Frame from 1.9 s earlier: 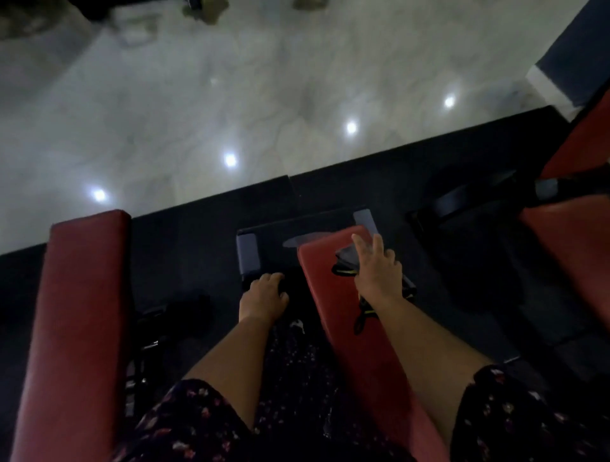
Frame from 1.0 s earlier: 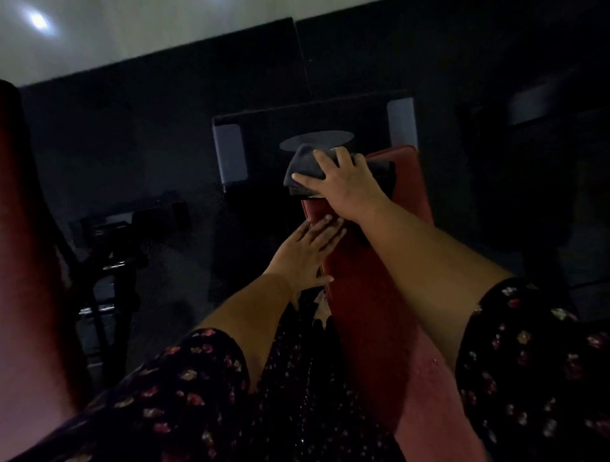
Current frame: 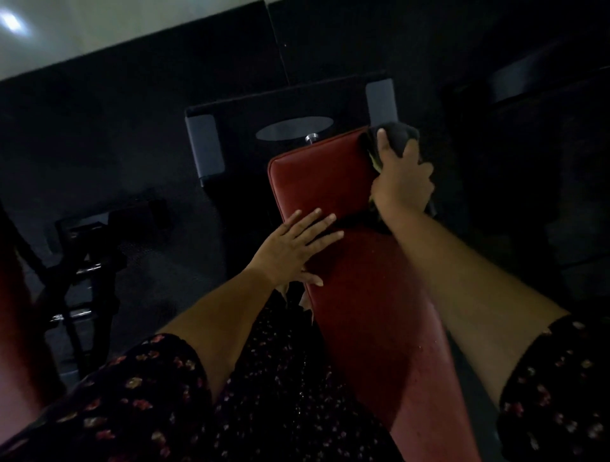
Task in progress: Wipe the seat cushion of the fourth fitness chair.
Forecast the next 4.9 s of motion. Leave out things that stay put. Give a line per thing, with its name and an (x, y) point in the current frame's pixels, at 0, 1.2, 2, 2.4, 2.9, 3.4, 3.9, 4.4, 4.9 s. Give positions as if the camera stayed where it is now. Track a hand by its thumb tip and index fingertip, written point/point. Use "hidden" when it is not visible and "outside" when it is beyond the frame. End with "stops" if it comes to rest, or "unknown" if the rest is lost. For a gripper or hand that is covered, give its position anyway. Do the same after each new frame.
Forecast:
folded gray cleaning cloth: (395, 154) (412, 198) (311, 270) (389, 223) (379, 249) (336, 296) (428, 249) (339, 314) (404, 316)
left hand: (324, 272)/(329, 216) (348, 174)/(365, 154) (343, 166)/(362, 147) (343, 167)/(362, 149) (350, 186)/(370, 158) (347, 186)/(367, 160) (347, 189)/(367, 159) (384, 245)/(413, 237) (396, 264)/(421, 255)
right hand: (386, 178)/(380, 133) (392, 215)/(405, 172) (296, 300)/(292, 265) (381, 234)/(379, 201) (355, 257)/(378, 225) (309, 304)/(340, 275) (413, 254)/(452, 240) (300, 324)/(345, 304) (386, 313)/(421, 293)

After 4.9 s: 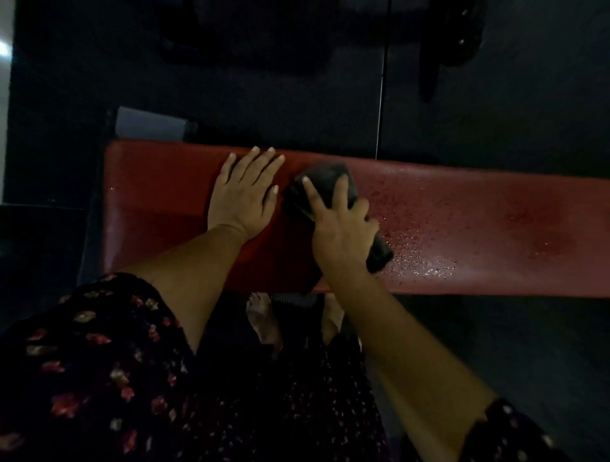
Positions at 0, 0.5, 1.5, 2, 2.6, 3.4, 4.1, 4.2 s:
folded gray cleaning cloth: (330, 200) (356, 197) (387, 163) (399, 277) (428, 172) (445, 304) (480, 179) (494, 197)
left hand: (273, 186)/(275, 156) (274, 188)/(275, 157) (275, 187)/(276, 154) (283, 193)/(278, 161) (377, 181)/(378, 152) (376, 182)/(378, 156) (374, 187)/(385, 160) (374, 188)/(389, 162)
right hand: (321, 217)/(309, 174) (344, 226)/(342, 181) (386, 174)/(384, 137) (386, 312)/(390, 266) (422, 179)/(418, 145) (422, 337)/(443, 287) (469, 192)/(491, 155) (473, 212)/(502, 172)

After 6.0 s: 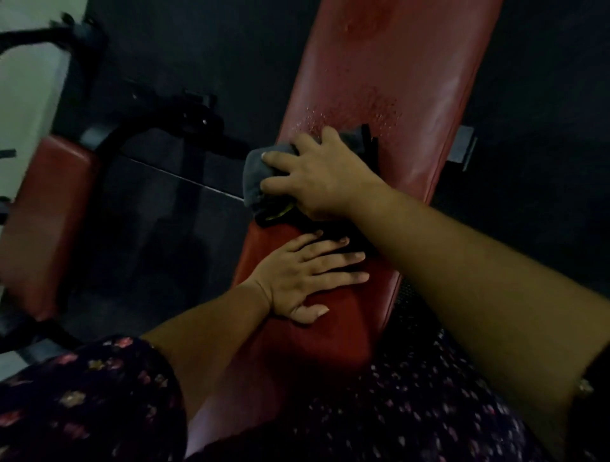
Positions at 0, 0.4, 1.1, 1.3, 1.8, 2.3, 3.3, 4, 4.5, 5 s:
folded gray cleaning cloth: (286, 181) (359, 182) (457, 172) (439, 154) (288, 110) (399, 115) (310, 56) (450, 49) outside outside
left hand: (337, 299)/(362, 266) (335, 295)/(364, 263) (329, 278)/(361, 244) (326, 253)/(362, 220) (328, 246)/(359, 220) (333, 225)/(359, 199) (358, 174)/(385, 134) (355, 117)/(355, 41) (362, 91)/(366, 35) (366, 93)/(367, 34)
right hand: (287, 190)/(261, 176) (380, 211)/(351, 180) (461, 209)/(465, 155) (446, 189)/(446, 134) (295, 121)/(271, 106) (410, 149)/(396, 99) (324, 64)/(292, 41) (459, 86)/(450, 26) (470, 21)/outside (449, 29)/outside

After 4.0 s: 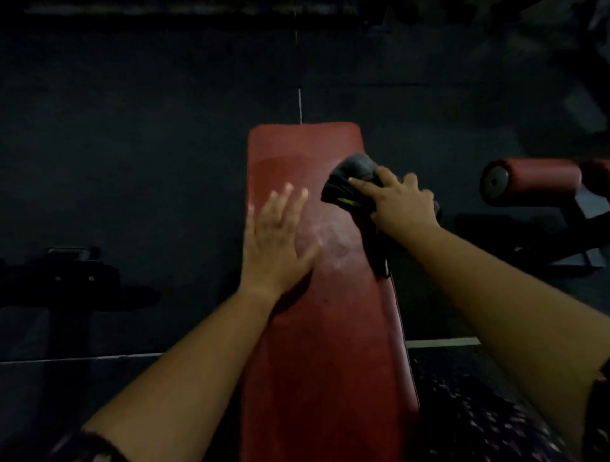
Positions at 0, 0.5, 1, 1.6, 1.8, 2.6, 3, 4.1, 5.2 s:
folded gray cleaning cloth: (358, 187) (351, 155) (324, 147) (268, 141) (306, 136) (344, 122) (293, 128) (272, 120) (351, 123)
left hand: (320, 240)/(303, 191) (313, 220)/(298, 184) (314, 221)/(299, 184) (313, 219)/(298, 181) (314, 220)/(298, 181) (309, 212)/(286, 175) (304, 210)/(289, 178) (307, 208)/(282, 181) (311, 206)/(290, 175)
right hand: (373, 206)/(353, 175) (359, 170)/(347, 140) (348, 176)/(321, 142) (289, 154)/(260, 133) (326, 156)/(303, 131) (352, 150)/(343, 113) (309, 167)/(303, 128) (290, 127)/(270, 107) (364, 147)/(360, 112)

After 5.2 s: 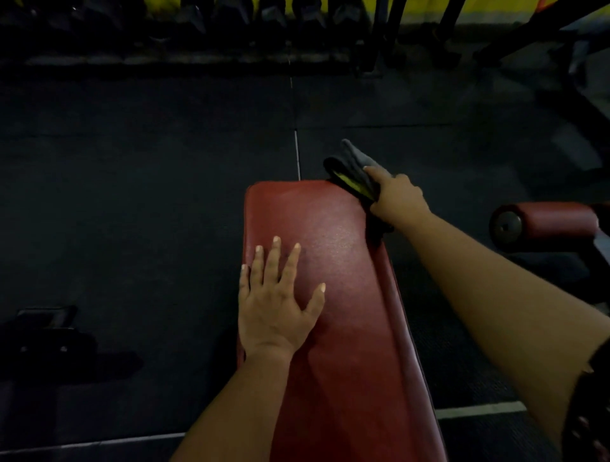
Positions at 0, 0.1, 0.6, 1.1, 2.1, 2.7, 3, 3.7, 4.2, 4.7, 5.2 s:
folded gray cleaning cloth: (358, 177) (372, 183) (385, 219) (390, 231) (413, 289) (442, 398) (463, 448) outside outside outside outside
left hand: (320, 281)/(293, 241) (320, 280)/(293, 241) (319, 281)/(293, 241) (322, 284)/(295, 243) (312, 287)/(296, 259) outside/(350, 423) outside/(350, 420) outside/(349, 422) outside/(348, 422) outside/(360, 456) outside
right hand: (373, 203)/(367, 165) (377, 209)/(382, 175) (392, 248)/(398, 210) (393, 248)/(400, 239) (403, 298)/(411, 263) (435, 421)/(435, 355) outside/(443, 406) outside outside outside outside

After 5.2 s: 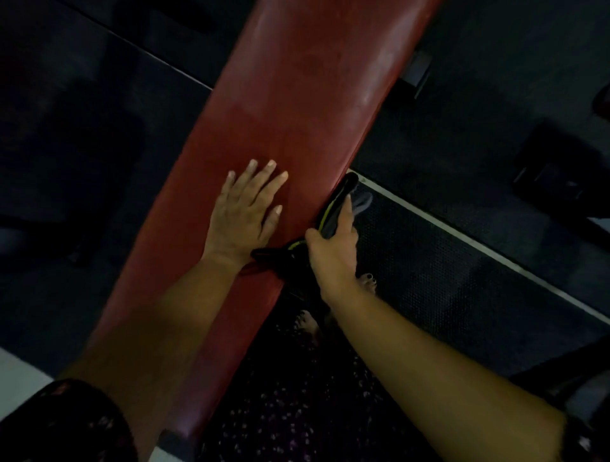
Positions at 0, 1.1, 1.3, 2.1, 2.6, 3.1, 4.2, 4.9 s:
folded gray cleaning cloth: (329, 224) (264, 345) (249, 394) (251, 373) (239, 384) (254, 367) (127, 372) (150, 446)
left hand: (277, 203)/(279, 173) (196, 337)/(185, 306) (186, 350)/(173, 320) (187, 349)/(175, 319) (182, 350)/(174, 317) (185, 351)/(164, 327) (210, 390)/(184, 368) (217, 398)/(184, 382)
right hand: (306, 229)/(347, 194) (262, 385)/(255, 345) (271, 389)/(235, 398) (281, 391)/(223, 400) (236, 391)/(229, 385) (253, 376)/(244, 374) (127, 348)/(85, 377) (148, 433)/(163, 461)

